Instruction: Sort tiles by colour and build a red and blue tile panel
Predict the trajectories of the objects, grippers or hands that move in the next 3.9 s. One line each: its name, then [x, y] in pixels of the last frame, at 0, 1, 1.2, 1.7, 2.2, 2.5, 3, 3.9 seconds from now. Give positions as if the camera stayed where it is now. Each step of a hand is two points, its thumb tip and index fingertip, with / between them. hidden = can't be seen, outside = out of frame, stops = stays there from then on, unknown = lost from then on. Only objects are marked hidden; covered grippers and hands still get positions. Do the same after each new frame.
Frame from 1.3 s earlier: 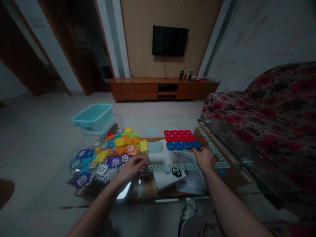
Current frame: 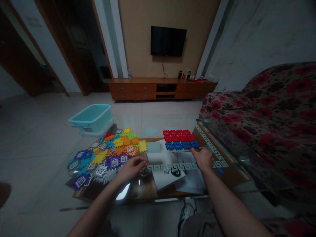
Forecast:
left hand: [149, 161]/[147, 164] [148, 163]/[147, 164] [148, 163]/[147, 164] [148, 163]/[147, 164] [148, 164]/[148, 164] [149, 165]/[148, 165] [148, 165]/[147, 164] [134, 165]/[135, 157]
right hand: [193, 148]/[199, 149] [194, 148]/[199, 149] [194, 148]/[199, 149] [194, 148]/[199, 149] [194, 148]/[200, 149] [194, 148]/[199, 149] [192, 149]/[199, 149] [160, 178]/[165, 181]

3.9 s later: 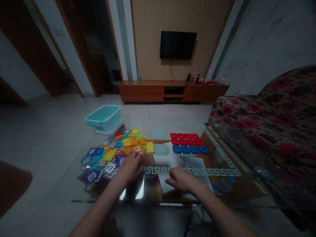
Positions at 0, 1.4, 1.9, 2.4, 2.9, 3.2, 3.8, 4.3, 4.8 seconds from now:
yellow interlocking tile: [127, 142] [127, 142] [153, 160] [156, 162] [158, 162] [158, 164] stops
left hand: [142, 165]/[142, 157] [129, 148]/[131, 141] [154, 160]/[151, 157] [156, 159]/[153, 165] [155, 162]/[154, 155] [157, 165]/[156, 165] [157, 165]/[157, 167] [157, 164]/[155, 166] [157, 163]/[155, 163]
right hand: [167, 181]/[172, 184] [169, 177]/[173, 180] [159, 163]/[159, 166] [161, 160]/[160, 162] [162, 161]/[162, 157] [161, 161]/[161, 157] [163, 163]/[160, 162] [162, 162]/[159, 160] [159, 164]/[158, 162]

